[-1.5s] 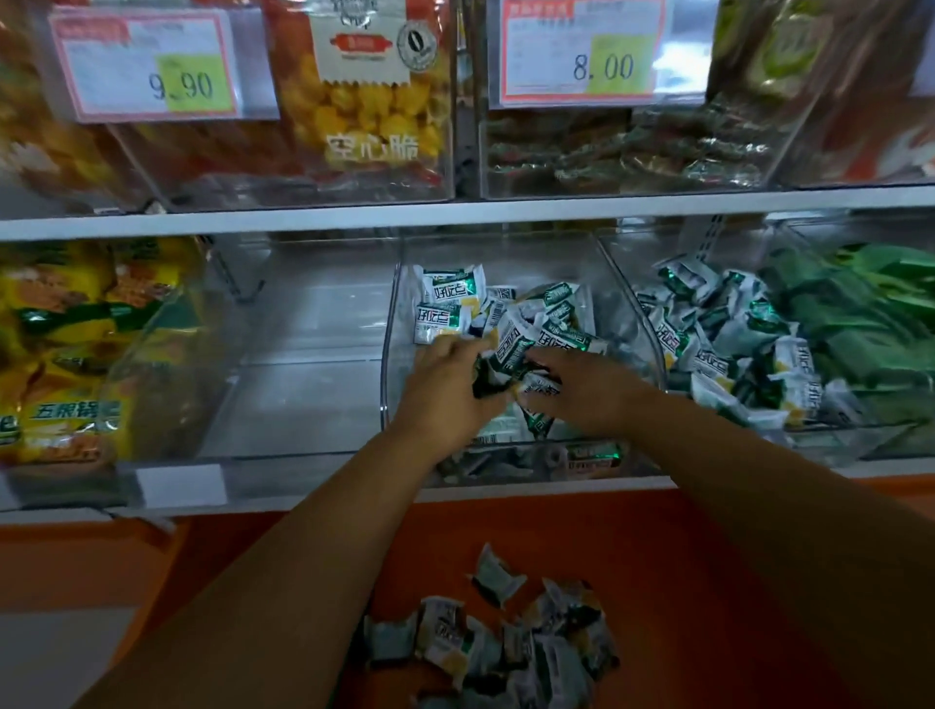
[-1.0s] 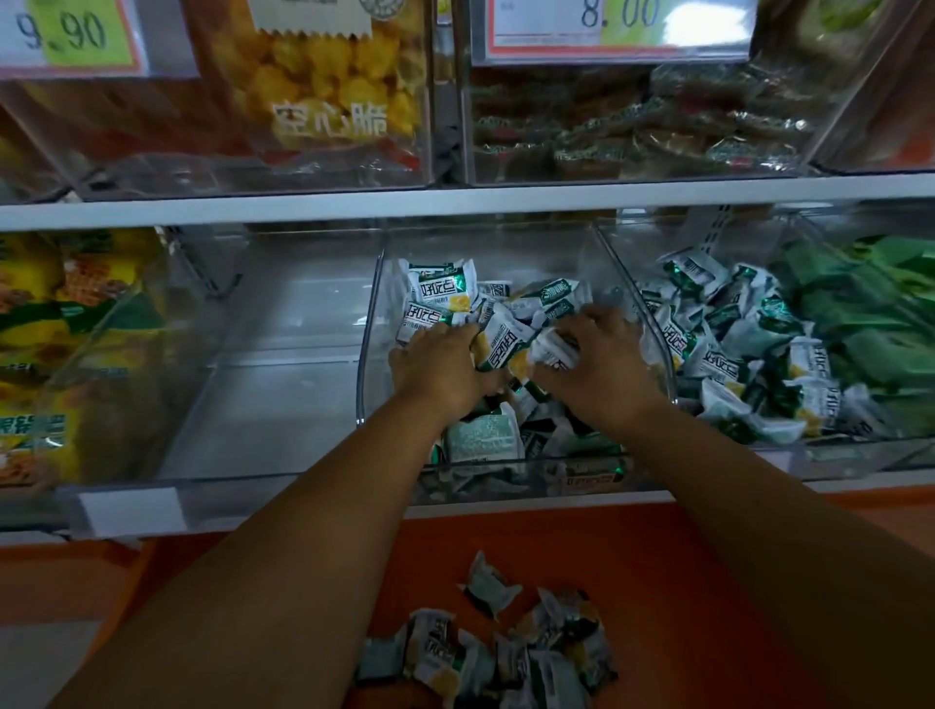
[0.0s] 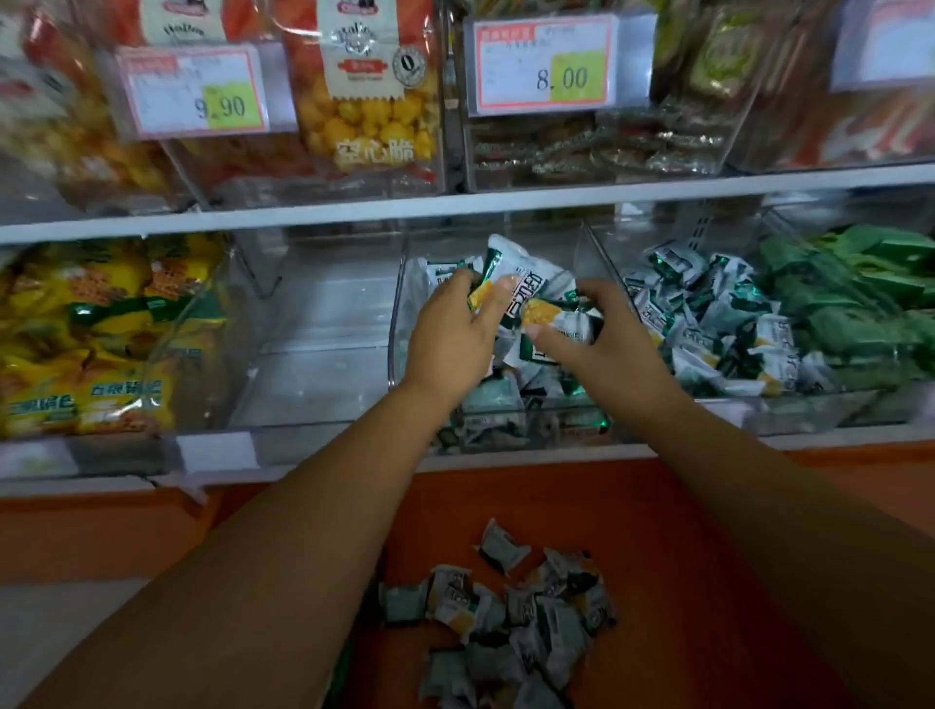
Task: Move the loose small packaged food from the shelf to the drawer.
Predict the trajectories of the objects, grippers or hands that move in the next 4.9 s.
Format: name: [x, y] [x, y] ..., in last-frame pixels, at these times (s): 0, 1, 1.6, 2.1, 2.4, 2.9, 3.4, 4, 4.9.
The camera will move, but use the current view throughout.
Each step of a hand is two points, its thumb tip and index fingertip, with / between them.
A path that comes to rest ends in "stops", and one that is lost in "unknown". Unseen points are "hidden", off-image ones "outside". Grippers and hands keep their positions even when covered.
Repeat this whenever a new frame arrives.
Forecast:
bunch of green and white snack packets: [529, 298] [539, 584] hidden hidden hidden hidden hidden hidden hidden
bunch of green and white snack packets: hidden hidden hidden [527, 376] [519, 388] [516, 371] [514, 375] [557, 458] [540, 589]
left hand: [509, 275]/[491, 307] [532, 573]/[513, 569] [541, 509]/[538, 497] [506, 392]/[498, 365] [510, 394]/[494, 385] [493, 359]/[483, 327] [499, 366]/[483, 339] [537, 464]/[524, 422] [521, 602]/[512, 562]
right hand: [534, 321]/[573, 276] [541, 591]/[572, 580] [561, 520]/[566, 504] [541, 377]/[556, 329] [543, 395]/[558, 367] [543, 373]/[542, 359] [521, 397]/[541, 372] [568, 467]/[584, 418] [559, 619]/[574, 557]

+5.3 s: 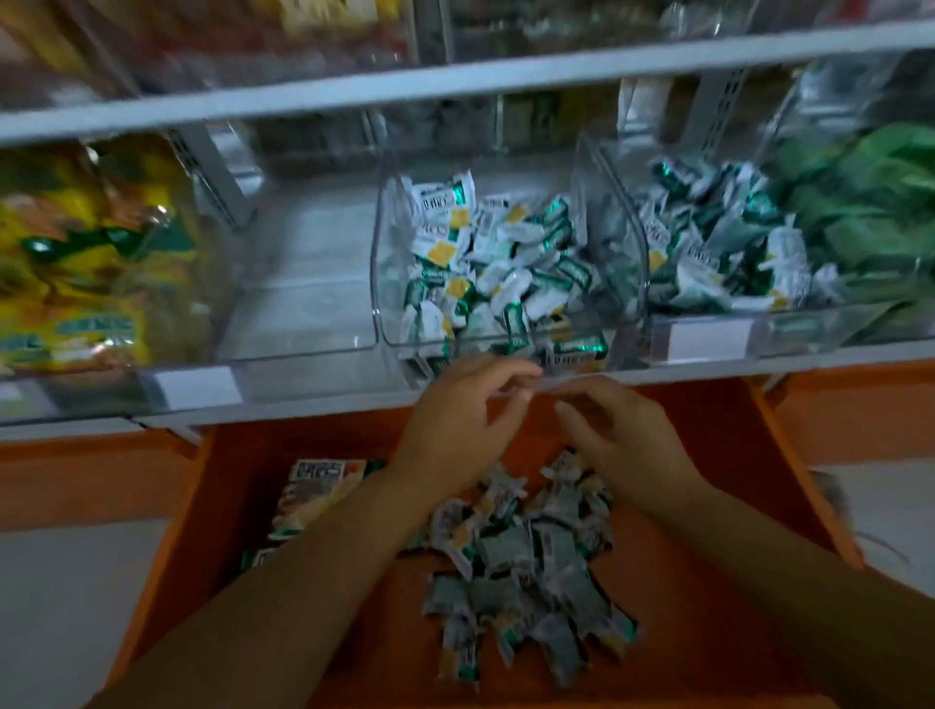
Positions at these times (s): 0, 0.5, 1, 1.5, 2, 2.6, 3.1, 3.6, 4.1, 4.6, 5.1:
bunch of green and white snack packets: hidden [513, 288] [510, 301] [510, 293] [505, 301] [524, 250] [523, 509] [526, 529] hidden hidden hidden
bunch of green and white snack packets: hidden hidden hidden hidden hidden hidden hidden hidden [525, 235] [512, 241] [507, 256]
left hand: [528, 386]/[540, 366] [521, 324]/[505, 270] [498, 339]/[498, 301] [499, 326]/[491, 307] [497, 304]/[486, 296] [496, 236]/[482, 239] [492, 500]/[484, 512] [508, 530]/[508, 508] [506, 315]/[513, 287] [499, 288]/[478, 253] [482, 280]/[474, 270]
right hand: [554, 405]/[545, 391] [524, 298]/[506, 254] [523, 304]/[516, 273] [526, 283]/[519, 265] [515, 314]/[517, 278] [555, 249]/[561, 205] [545, 510]/[541, 479] [542, 560]/[546, 503] [561, 328]/[542, 308] [515, 255]/[538, 204] [509, 254]/[536, 232]

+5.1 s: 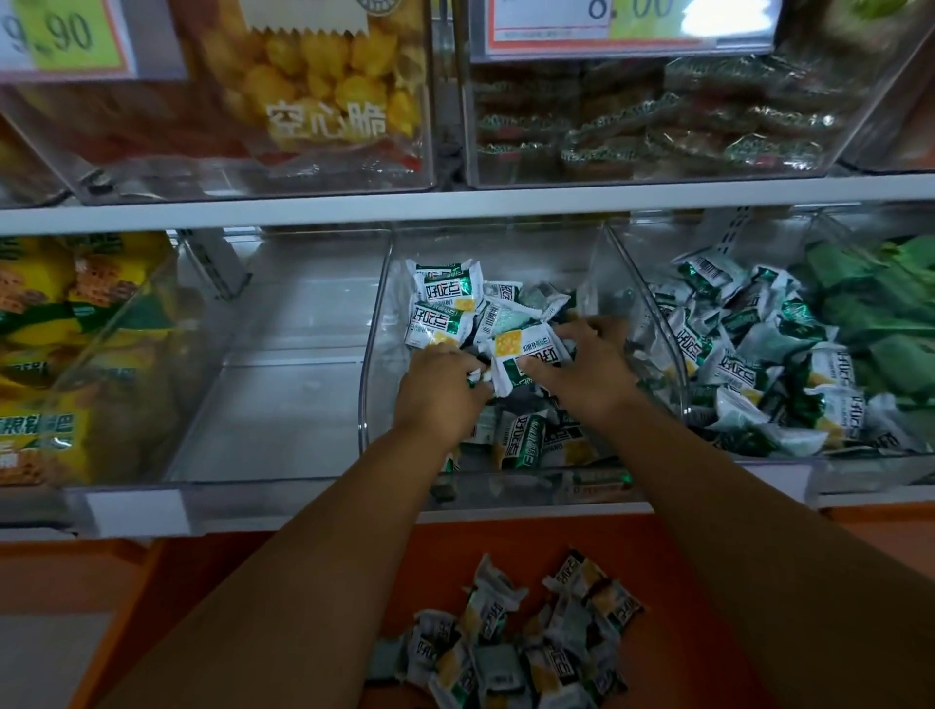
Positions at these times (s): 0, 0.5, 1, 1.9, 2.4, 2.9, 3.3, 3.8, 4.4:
bunch of green and white snack packets: [519, 358] [529, 359] [516, 379] [584, 479] [566, 685] [556, 676] hidden hidden hidden
left hand: [489, 380]/[480, 366] [481, 354]/[481, 351] [466, 363]/[463, 358] [509, 457]/[498, 427] [534, 678]/[524, 666] [542, 686]/[538, 646] [514, 499]/[526, 456] [492, 451]/[487, 395] [488, 420]/[493, 428]
right hand: [521, 357]/[551, 330] [533, 358]/[567, 323] [517, 380]/[550, 333] [584, 463]/[619, 417] [573, 691]/[586, 650] [580, 682]/[610, 621] [595, 533]/[580, 526] [521, 459]/[512, 406] [537, 394]/[528, 383]

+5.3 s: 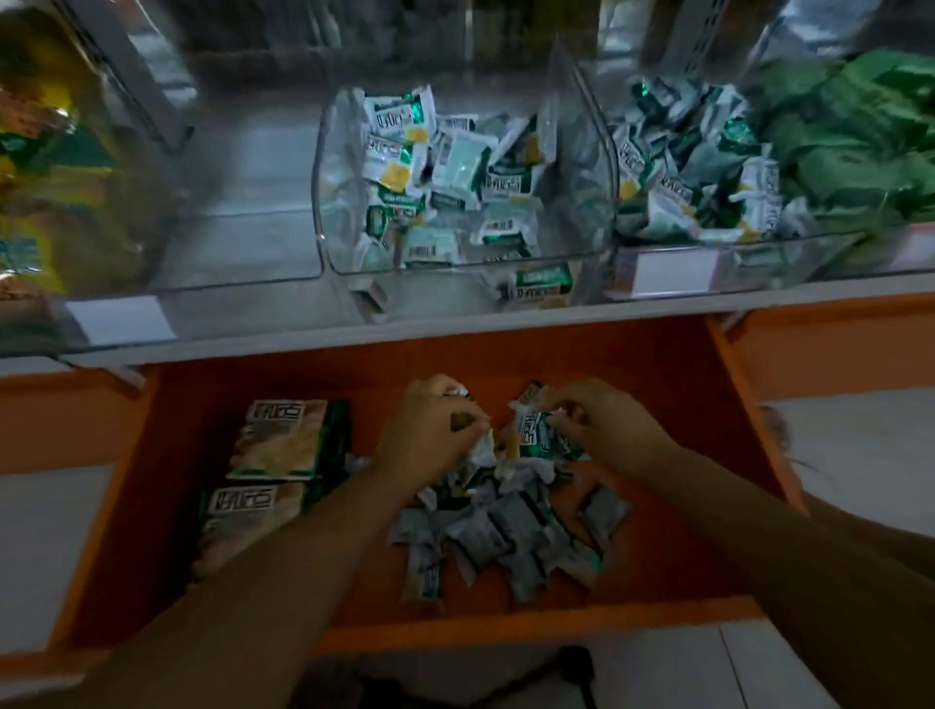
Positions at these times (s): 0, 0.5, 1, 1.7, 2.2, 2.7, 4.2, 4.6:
bunch of green and white snack packets: [511, 439] [516, 474] hidden hidden hidden hidden hidden hidden
bunch of green and white snack packets: [475, 238] [475, 238] [475, 238] [472, 238] [477, 240] [483, 152] hidden hidden
left hand: [484, 417]/[485, 421] [504, 494]/[503, 431] [475, 288]/[484, 263] [444, 257]/[435, 210] [447, 262]/[440, 223] [456, 188]/[424, 108] [448, 290]/[454, 246] [442, 178]/[424, 129]
right hand: [551, 412]/[544, 405] [539, 494]/[549, 462] [543, 296]/[532, 288] [487, 252]/[501, 205] [484, 257]/[488, 215] [494, 160]/[519, 85] [527, 253]/[508, 246] [478, 164]/[485, 118]

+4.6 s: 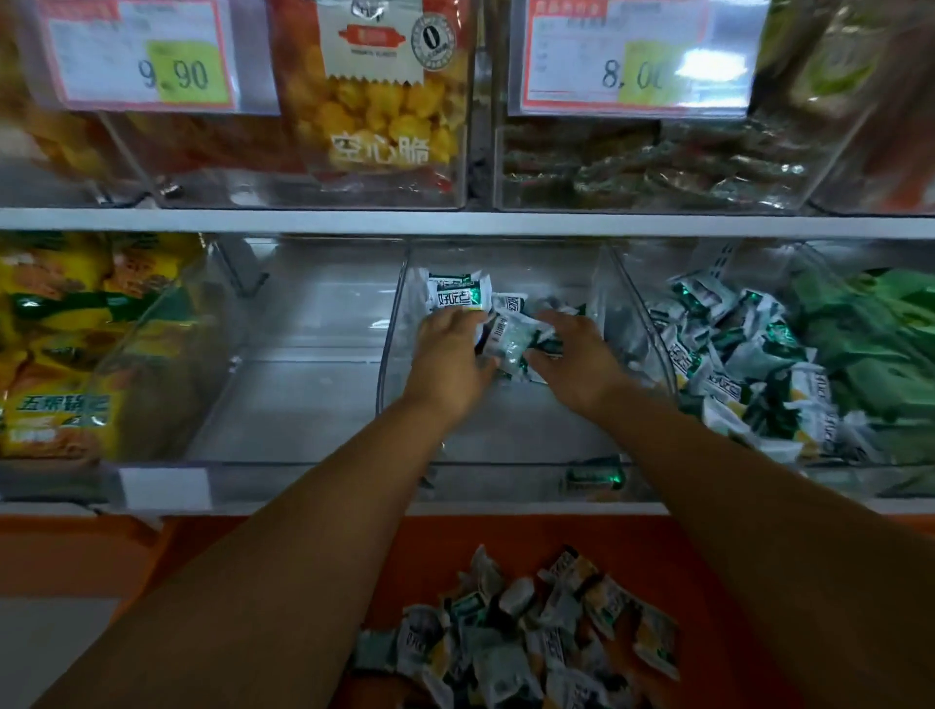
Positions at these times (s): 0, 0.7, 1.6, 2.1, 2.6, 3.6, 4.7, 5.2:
bunch of green and white snack packets: [513, 341] [501, 341] [522, 361] [562, 580] [539, 664] hidden hidden hidden
bunch of green and white snack packets: hidden hidden hidden [469, 402] [469, 402] [499, 381] [494, 390] [523, 343]
left hand: [495, 359]/[482, 314] [497, 352]/[439, 283] [497, 348]/[486, 324] [540, 587]/[528, 563] [532, 675]/[519, 637] [500, 410]/[481, 365] [487, 420]/[475, 383] [523, 372]/[500, 309]
right hand: [530, 349]/[538, 307] [505, 358]/[534, 297] [539, 379]/[577, 307] [583, 622]/[601, 544] [562, 702]/[567, 625] [540, 366]/[537, 334] [516, 370]/[533, 369] [574, 328]/[584, 340]

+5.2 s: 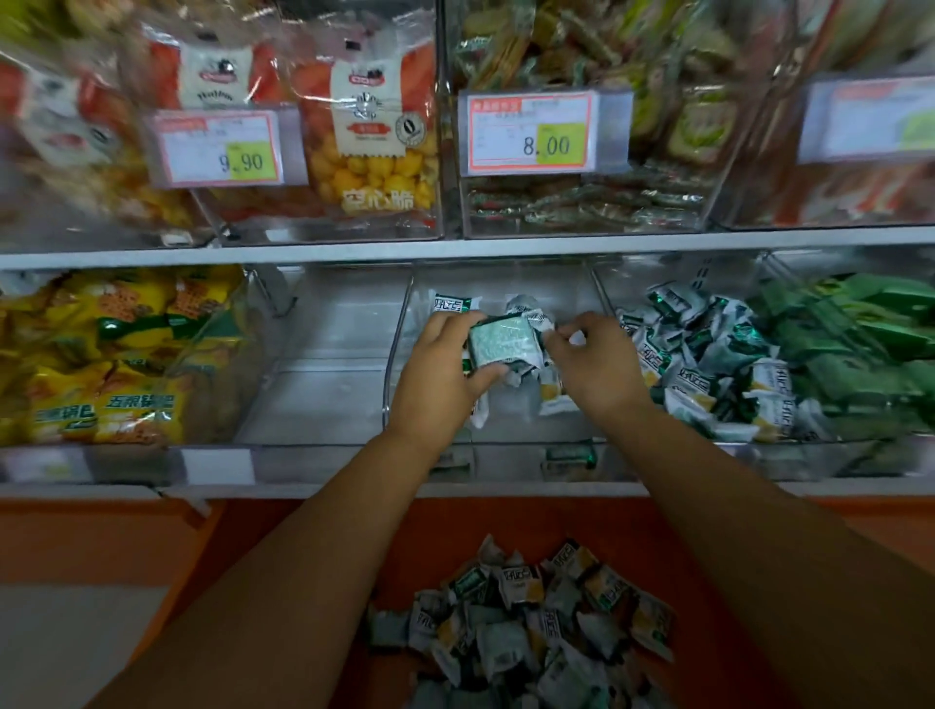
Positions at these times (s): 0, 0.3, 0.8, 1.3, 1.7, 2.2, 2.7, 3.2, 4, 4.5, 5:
bunch of green and white snack packets: [507, 345] [538, 463] [532, 623] [545, 624] hidden hidden hidden hidden hidden hidden hidden
bunch of green and white snack packets: hidden [492, 380] [492, 380] [492, 380] [492, 380] [490, 361] [498, 380] [501, 384] [533, 425] [543, 627] hidden
left hand: [503, 367]/[484, 316] [540, 517]/[520, 450] [524, 648]/[504, 602] [529, 631]/[512, 580] [512, 460]/[518, 432] [476, 381]/[458, 328] [493, 400]/[481, 358] [496, 401]/[476, 371] [539, 457]/[525, 422] [528, 648]/[499, 601] [533, 529]/[537, 502]
right hand: [546, 330]/[555, 340] [582, 454]/[599, 474] [587, 622]/[597, 634] [584, 634]/[588, 603] [562, 489]/[550, 488] [499, 377]/[517, 330] [503, 374]/[528, 365] [508, 388]/[522, 373] [570, 430]/[582, 403] [593, 630]/[598, 614] [578, 530]/[568, 524]

